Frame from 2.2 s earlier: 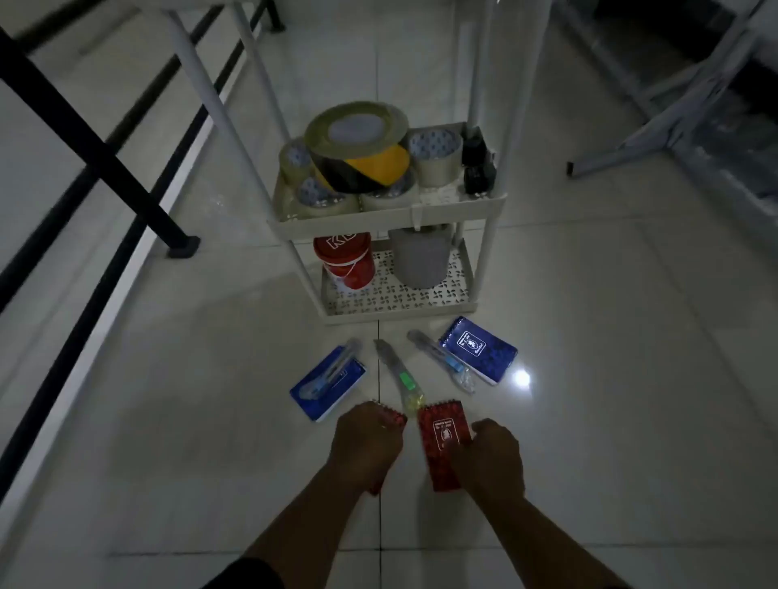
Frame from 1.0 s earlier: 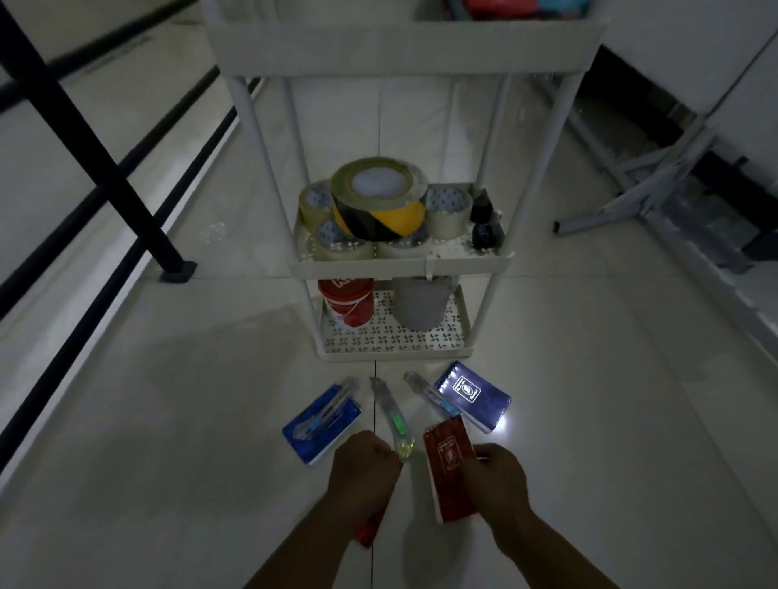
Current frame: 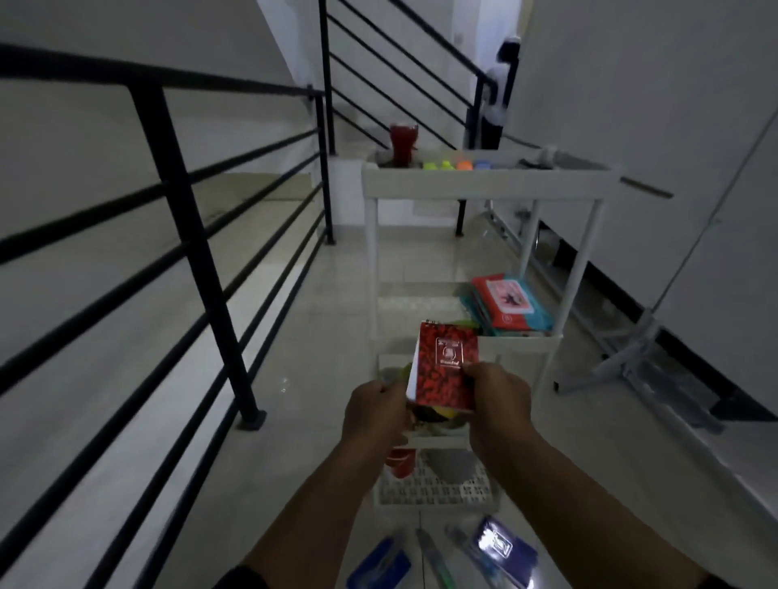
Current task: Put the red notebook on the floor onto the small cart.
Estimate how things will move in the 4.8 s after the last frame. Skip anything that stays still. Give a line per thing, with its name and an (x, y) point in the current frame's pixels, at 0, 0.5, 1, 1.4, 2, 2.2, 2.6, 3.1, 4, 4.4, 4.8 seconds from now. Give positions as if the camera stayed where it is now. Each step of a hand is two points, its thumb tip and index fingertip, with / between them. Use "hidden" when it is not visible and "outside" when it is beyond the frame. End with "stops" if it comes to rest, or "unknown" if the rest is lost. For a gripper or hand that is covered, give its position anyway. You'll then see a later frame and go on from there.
red spiral notebook: (445, 367) (445, 297) (418, 298) (406, 300) stops
left hand: (412, 382)/(416, 406) (402, 348)/(409, 356) (417, 335)/(426, 342) (415, 324)/(423, 329) (415, 342)/(423, 348) (421, 363)/(427, 366) (447, 413)/(449, 420) (421, 588)/outside outside outside (369, 582)/outside
right hand: (464, 376)/(456, 370) (454, 288)/(458, 290) (420, 286)/(421, 283) (405, 297)/(407, 288) (415, 308)/(414, 299) (435, 306)/(427, 306) (481, 410)/(475, 416) (454, 586)/outside outside outside outside/(421, 588)

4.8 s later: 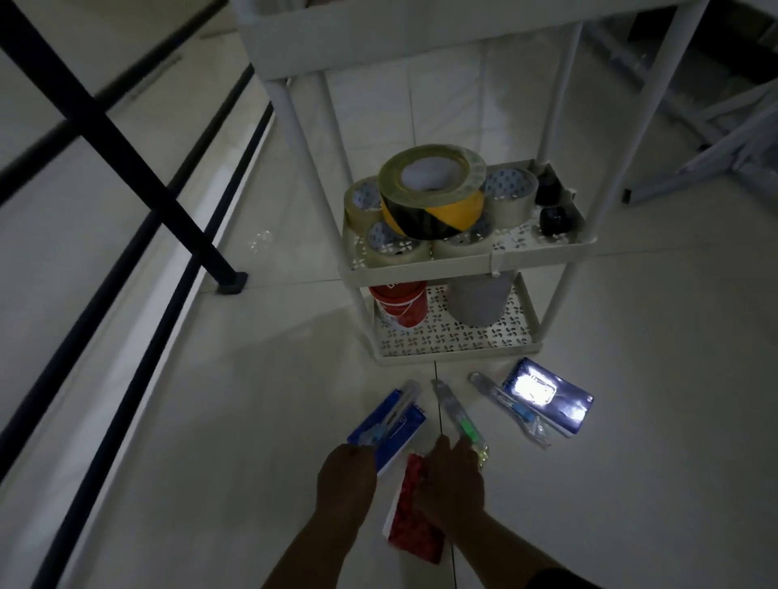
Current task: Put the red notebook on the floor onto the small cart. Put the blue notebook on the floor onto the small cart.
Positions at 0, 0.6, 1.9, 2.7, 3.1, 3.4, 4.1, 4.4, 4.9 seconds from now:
red spiral notebook: (415, 510) (455, 365) outside (355, 3) stops
blue spiral notebook: (548, 396) (548, 396) (548, 396) (548, 396) (548, 396) (548, 396) (544, 390) (547, 392) (555, 411)
left hand: (367, 444)/(373, 463) (340, 372)/(343, 400) (335, 206)/(344, 226) (377, 242)/(388, 256) (472, 361)/(489, 365) (510, 381)/(510, 392) (502, 392)/(511, 401) (504, 394)/(513, 403) (473, 392)/(480, 402)
right hand: (424, 475)/(438, 443) (467, 320)/(466, 331) outside outside (590, 293)/(594, 321) (592, 382)/(587, 388) (554, 402)/(577, 391) (547, 402)/(583, 388) (574, 422)/(576, 429)

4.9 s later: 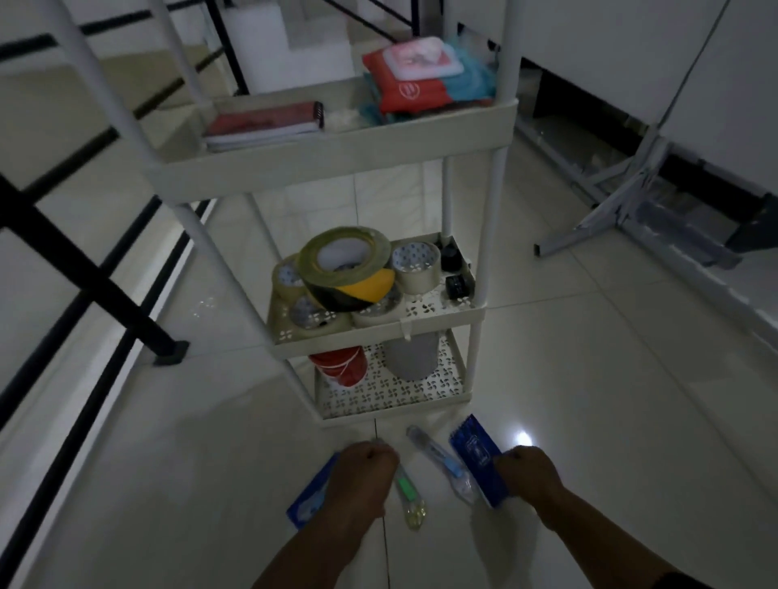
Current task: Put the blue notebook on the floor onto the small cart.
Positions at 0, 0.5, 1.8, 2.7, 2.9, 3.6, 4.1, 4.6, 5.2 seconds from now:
blue spiral notebook: (481, 459) (458, 425) (268, 90) (258, 112) stops
blue spiral notebook: (314, 495) (314, 495) (314, 495) (314, 495) (314, 495) (314, 495) (314, 495) (324, 499) (338, 493)
left hand: (391, 453)/(399, 462) (326, 459)/(339, 468) (169, 53)/(172, 40) (160, 175)/(180, 182) (195, 282)/(208, 293) (272, 502)/(282, 507) (300, 504)/(303, 507) (299, 499)/(303, 509) (299, 493)/(305, 497)
right hand: (497, 468)/(500, 475) (487, 416)/(486, 439) (282, 51)/(291, 61) outside/(233, 32) (222, 112)/(238, 152) (359, 474)/(363, 496) (348, 484)/(353, 471) (347, 477)/(355, 470) (350, 464)/(362, 470)

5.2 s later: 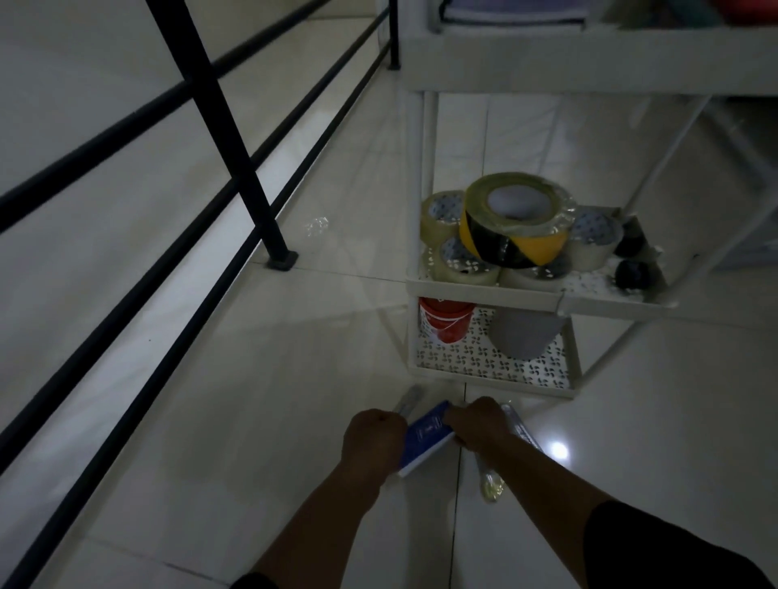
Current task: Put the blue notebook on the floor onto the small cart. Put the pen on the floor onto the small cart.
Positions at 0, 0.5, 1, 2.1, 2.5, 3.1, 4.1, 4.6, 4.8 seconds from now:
blue spiral notebook: (424, 440) (482, 410) (751, 100) outside outside stops
green pen-like cutter in wrapper: (489, 476) (489, 476) (489, 476) (489, 476) (489, 476) (489, 476) (489, 476) (482, 437) (480, 433)
left hand: (402, 428)/(406, 433) (410, 404)/(418, 417) (451, 278)/(462, 305) (475, 48)/(504, 53) (476, 79)/(486, 110) (448, 344)/(455, 362) (396, 442)/(385, 429) (388, 426)/(380, 421) (408, 442)/(386, 439)
right hand: (445, 418)/(454, 428) (524, 394)/(523, 414) outside outside outside (607, 283)/(611, 328) (492, 444)/(492, 457) (483, 482)/(490, 475) (479, 478)/(488, 470)

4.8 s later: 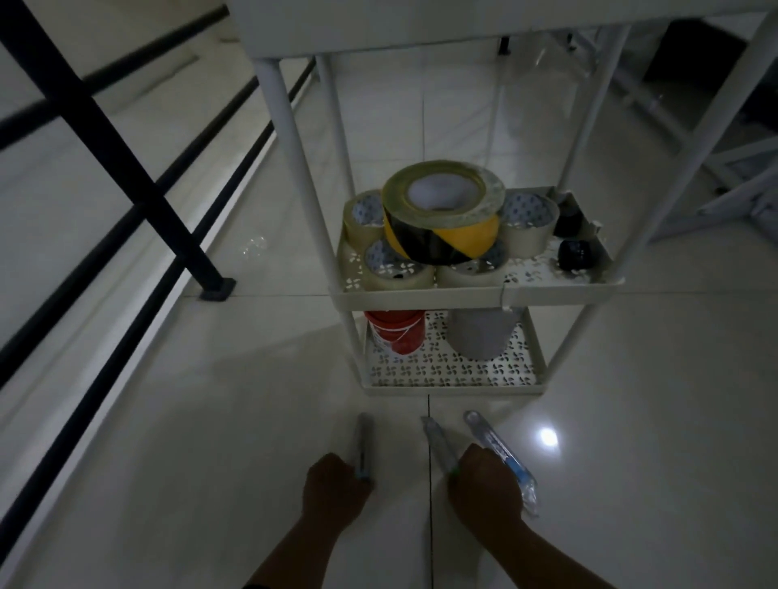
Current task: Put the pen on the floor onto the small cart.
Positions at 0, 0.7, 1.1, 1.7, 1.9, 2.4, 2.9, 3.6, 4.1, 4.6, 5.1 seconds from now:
green pen-like cutter in wrapper: (445, 452) (464, 442) (772, 361) outside outside outside outside hidden hidden hidden outside
blue pen-like cutter in wrapper: (362, 452) (365, 444) hidden outside outside outside outside hidden outside outside outside
left hand: (368, 476)/(345, 475) (392, 479)/(376, 491) unknown
right hand: (452, 502)/(460, 492) (456, 469)/(474, 483) unknown

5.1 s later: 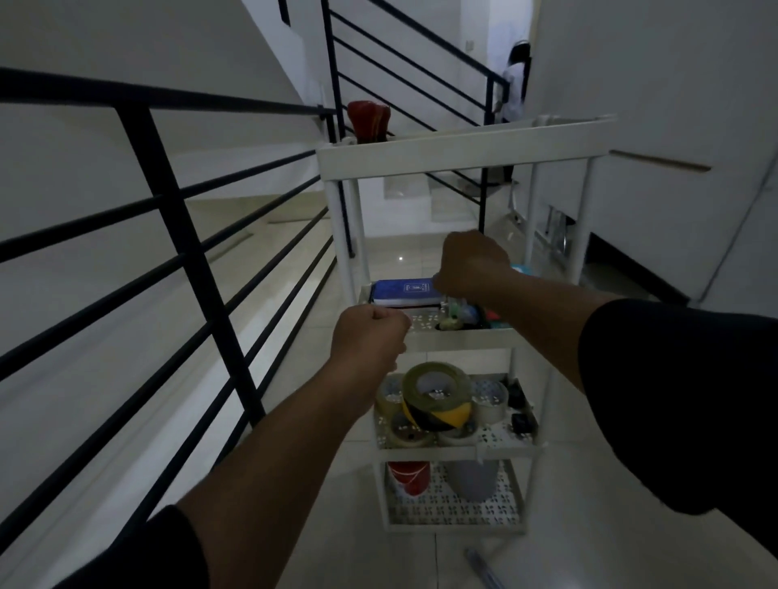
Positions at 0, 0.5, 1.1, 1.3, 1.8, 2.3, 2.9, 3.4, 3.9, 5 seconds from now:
blue pen-like cutter in wrapper: (484, 571) (484, 571) (484, 571) (484, 571) (492, 582) (486, 576) (485, 483) (495, 307) (457, 294) (470, 313)
left hand: (406, 319)/(410, 319) (452, 417)/(452, 426) (459, 544)/(455, 547) (458, 579)/(453, 578) outside/(440, 586) (444, 570)/(435, 549) (439, 506)/(449, 520) (445, 363)/(451, 376) (420, 310)/(427, 321) (389, 325)/(395, 335)
right hand: (437, 281)/(454, 271) (504, 412)/(518, 414) (530, 569)/(537, 565) outside outside outside (499, 525)/(505, 514) (499, 326)/(512, 324) (451, 289)/(470, 276) (530, 289)/(539, 275)

